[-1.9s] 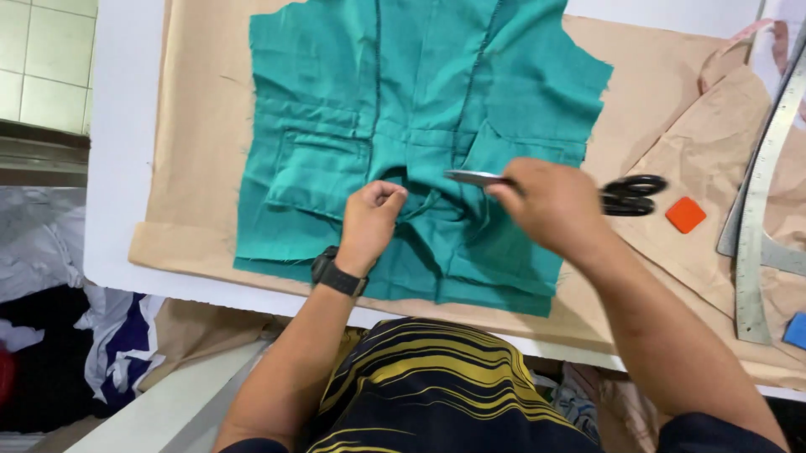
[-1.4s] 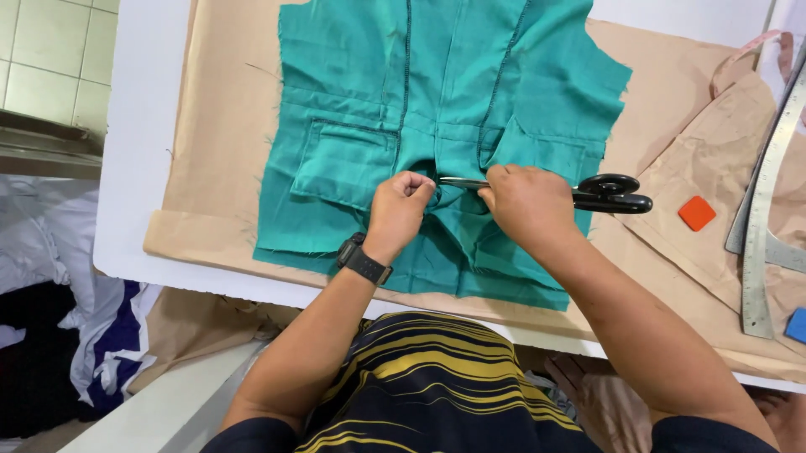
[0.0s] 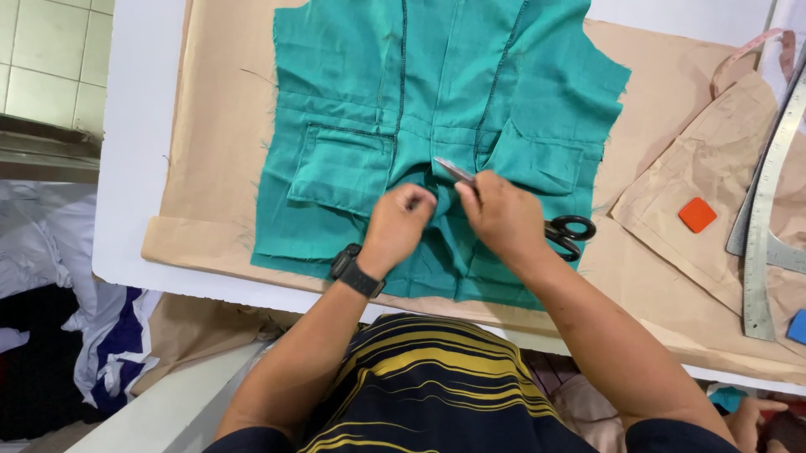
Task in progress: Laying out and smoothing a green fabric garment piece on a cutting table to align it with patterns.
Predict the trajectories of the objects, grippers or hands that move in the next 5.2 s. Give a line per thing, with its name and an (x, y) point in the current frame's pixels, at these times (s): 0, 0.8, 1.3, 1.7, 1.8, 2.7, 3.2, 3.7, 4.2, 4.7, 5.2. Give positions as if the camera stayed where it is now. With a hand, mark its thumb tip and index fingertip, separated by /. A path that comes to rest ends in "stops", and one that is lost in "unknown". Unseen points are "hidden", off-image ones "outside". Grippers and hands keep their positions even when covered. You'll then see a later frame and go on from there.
green fabric vest piece: (438, 128) (434, 141) (433, 145) (429, 138) (430, 134) (431, 131) (430, 134) (433, 129) (435, 128) (425, 125) (426, 139)
black-handled scissors: (516, 211) (504, 285) (526, 293) (551, 148) (545, 140) (544, 138) (540, 128) (689, 139) (686, 148) stops
left hand: (431, 209)/(435, 209) (428, 271)/(435, 242) (420, 298)/(423, 291) (410, 297)/(416, 284) (409, 297)/(415, 284) (415, 303)/(408, 292) (412, 299)/(412, 288) (405, 296)/(410, 289) (411, 298)/(411, 293) (409, 304)/(406, 303) (258, 248)/(248, 251)
right hand: (459, 190)/(484, 196) (465, 277)/(468, 269) (471, 285)/(480, 264) (492, 135)/(514, 140) (487, 125)/(508, 130) (486, 130)/(508, 134) (477, 113)/(503, 115) (658, 96)/(673, 98) (453, 0)/outside outside (521, 172)/(521, 165)

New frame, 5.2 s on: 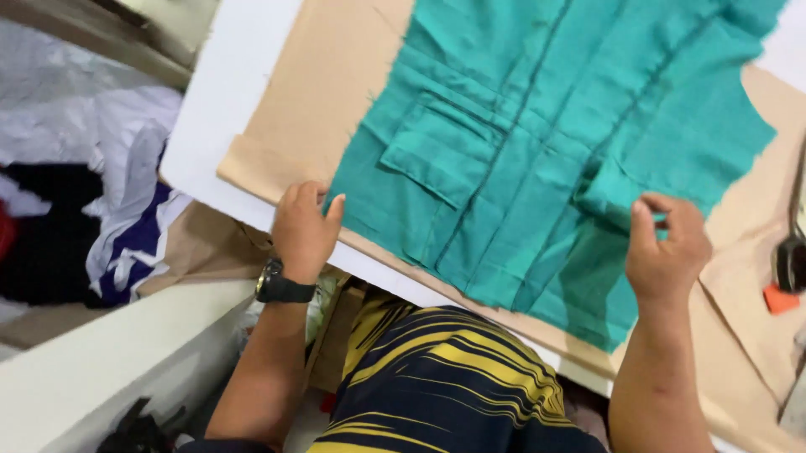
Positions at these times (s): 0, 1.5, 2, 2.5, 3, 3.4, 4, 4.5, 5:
green fabric vest piece: (548, 138) (536, 154) (536, 150) (544, 149) (538, 138) (535, 137) (540, 137) (546, 133) (546, 133)
left hand: (337, 198)/(326, 197) (329, 188)/(320, 173) (329, 184)/(315, 170) (325, 182)/(319, 156) (445, 208)/(465, 171) (490, 193)/(481, 172) (536, 248)/(526, 241) (543, 261)/(540, 254) (555, 274)/(568, 250)
right hand: (644, 204)/(646, 196) (630, 334)/(636, 339) (619, 342)/(634, 347) (637, 336)/(672, 330) (616, 208)/(621, 190) (598, 201)/(606, 183) (573, 264)/(574, 263) (610, 214)/(630, 188) (701, 178)/(702, 180)

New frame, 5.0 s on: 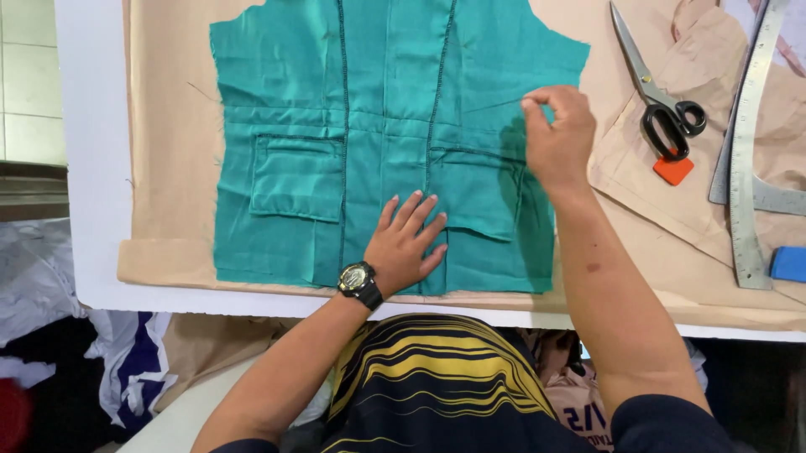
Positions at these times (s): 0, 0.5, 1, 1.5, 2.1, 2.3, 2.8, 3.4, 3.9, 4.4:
black-handled scissors: (651, 92) (651, 92) (654, 93) (657, 104) (628, 144) (608, 155) (507, 202) (537, 167) (707, 168) (691, 176)
left hand: (446, 244)/(445, 218) (431, 171)/(427, 150) (436, 130)/(435, 129) (420, 110)/(421, 115) (416, 107)/(416, 114) (416, 106)/(416, 113) (414, 105)/(418, 107) (228, 84)/(226, 81) (210, 224)/(186, 212) (316, 240)/(280, 207)
right hand: (525, 104)/(524, 105) (524, 269)/(516, 268) (688, 130)/(694, 107) (667, 132)/(691, 123) (657, 189)/(646, 161) (634, 199)/(622, 180) (524, 253)/(522, 204) (553, 220)/(547, 174) (686, 215)/(702, 191) (525, 225)/(534, 207)

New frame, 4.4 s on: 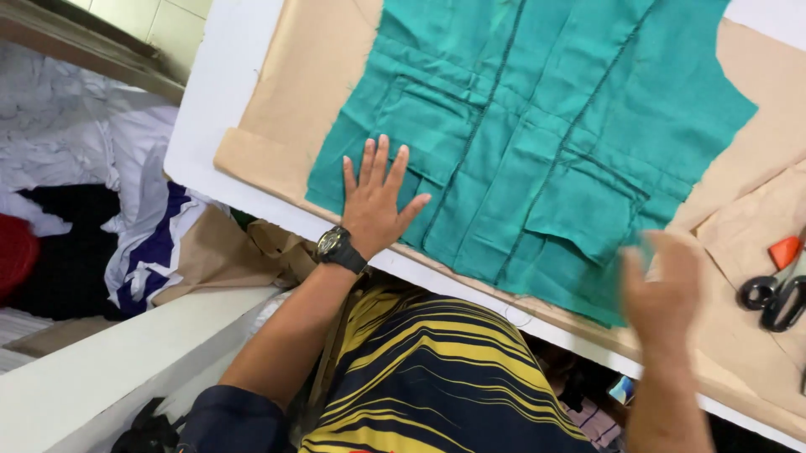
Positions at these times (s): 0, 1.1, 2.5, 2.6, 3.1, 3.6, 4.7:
green fabric vest piece: (529, 116) (534, 116) (518, 119) (518, 119) (518, 119) (518, 119) (525, 90)
left hand: (421, 194)/(400, 149) (311, 197)/(305, 197) (325, 167)/(312, 142) (368, 150)/(354, 118) (502, 122)/(490, 52) (507, 1)/outside outside
right hand: (634, 254)/(652, 238) (406, 245)/(403, 235) (628, 294)/(666, 285) (618, 254)/(652, 243) (560, 132)/(610, 95) (560, 27)/outside outside

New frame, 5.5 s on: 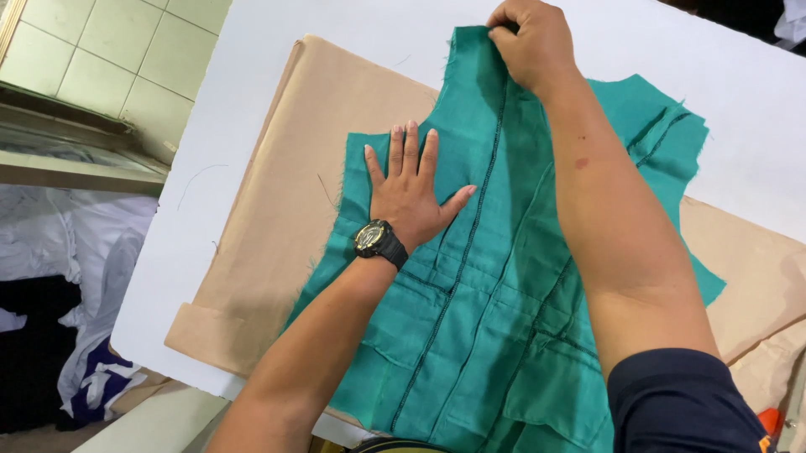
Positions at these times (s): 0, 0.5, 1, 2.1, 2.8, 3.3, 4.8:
left hand: (472, 190)/(434, 131) (472, 191)/(435, 135) (473, 192)/(437, 136) (477, 207)/(438, 142) (421, 260)/(393, 197) (430, 302)/(406, 239) (371, 399)/(374, 329)
right hand: (497, 31)/(488, 35) (576, 52)/(583, 38) (678, 128)/(671, 103) (618, 212)/(669, 173) (607, 308)/(661, 277) (571, 358)/(626, 323) (484, 452)/(518, 393)

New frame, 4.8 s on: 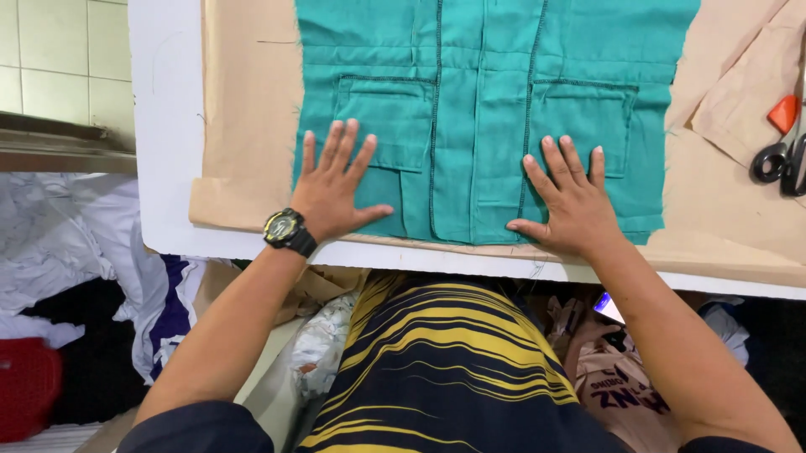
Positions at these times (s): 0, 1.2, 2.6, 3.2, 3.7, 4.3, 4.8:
green fabric vest piece: (485, 88) (480, 89) (480, 66) stops
left hand: (390, 209)/(370, 137) (289, 214)/(286, 221) (491, 197)/(479, 134) (511, 187)/(501, 190) (556, 161)/(557, 113) (557, 173)/(556, 116) (571, 165)/(568, 116)
right hand: (510, 223)/(526, 157) (647, 230)/(651, 237) (523, 178)/(544, 135) (547, 191)/(533, 163) (559, 210)/(555, 184) outside outside

